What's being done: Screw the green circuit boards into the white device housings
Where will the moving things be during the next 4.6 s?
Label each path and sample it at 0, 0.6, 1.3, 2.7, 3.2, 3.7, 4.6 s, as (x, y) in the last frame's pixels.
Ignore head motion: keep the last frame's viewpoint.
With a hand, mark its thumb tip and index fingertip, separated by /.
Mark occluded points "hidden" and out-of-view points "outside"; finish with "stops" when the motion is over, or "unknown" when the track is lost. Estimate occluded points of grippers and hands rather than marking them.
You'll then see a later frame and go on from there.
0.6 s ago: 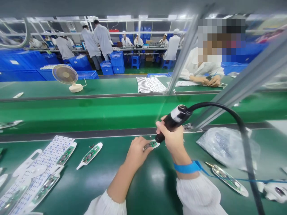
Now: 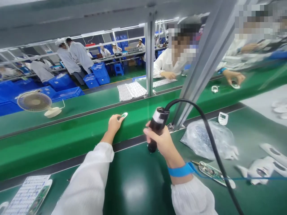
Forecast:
black electric screwdriver: (157, 128) (152, 134) (152, 132) hidden hidden (150, 136) (144, 136)
white housing with green circuit board: (123, 116) (105, 132) (105, 132) (105, 132) (105, 132) (105, 132) hidden
white housing with green circuit board: outside outside outside outside (18, 163) (110, 181) (122, 170)
left hand: (124, 115)/(122, 115) (141, 160)/(141, 156) (144, 162)/(143, 163) (72, 138)/(74, 140) (44, 152)/(42, 149) (132, 153)/(128, 150) (140, 161)/(137, 159)

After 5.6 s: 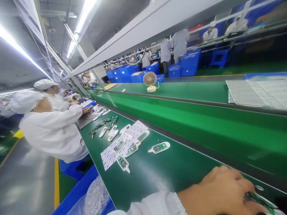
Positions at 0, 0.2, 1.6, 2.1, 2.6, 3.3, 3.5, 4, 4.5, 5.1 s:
white housing with green circuit board: (264, 204) (259, 198) (257, 200) (263, 203) (267, 204) (276, 207) (258, 199) (278, 212) (275, 210) (284, 214)
left hand: (262, 212)/(253, 194) (261, 208)/(247, 192) (220, 176)/(224, 174) (220, 176)/(223, 174) (220, 175)/(222, 175) (232, 184)/(227, 180) (233, 186)/(220, 174) (235, 184)/(224, 173) (234, 184)/(223, 172) (239, 187)/(230, 177)

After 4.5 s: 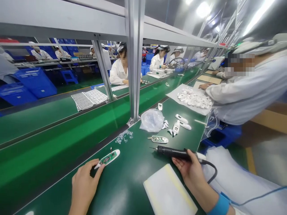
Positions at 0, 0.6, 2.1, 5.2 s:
black electric screwdriver: (180, 154) (165, 153) (165, 153) hidden
white housing with green circuit board: (108, 158) (109, 158) (100, 165) (81, 139)
left hand: (102, 163)/(99, 161) (102, 163)/(100, 161) (96, 169)/(95, 169) outside
right hand: (185, 147)/(185, 152) (157, 159)/(157, 163) (103, 165)/(102, 167) outside

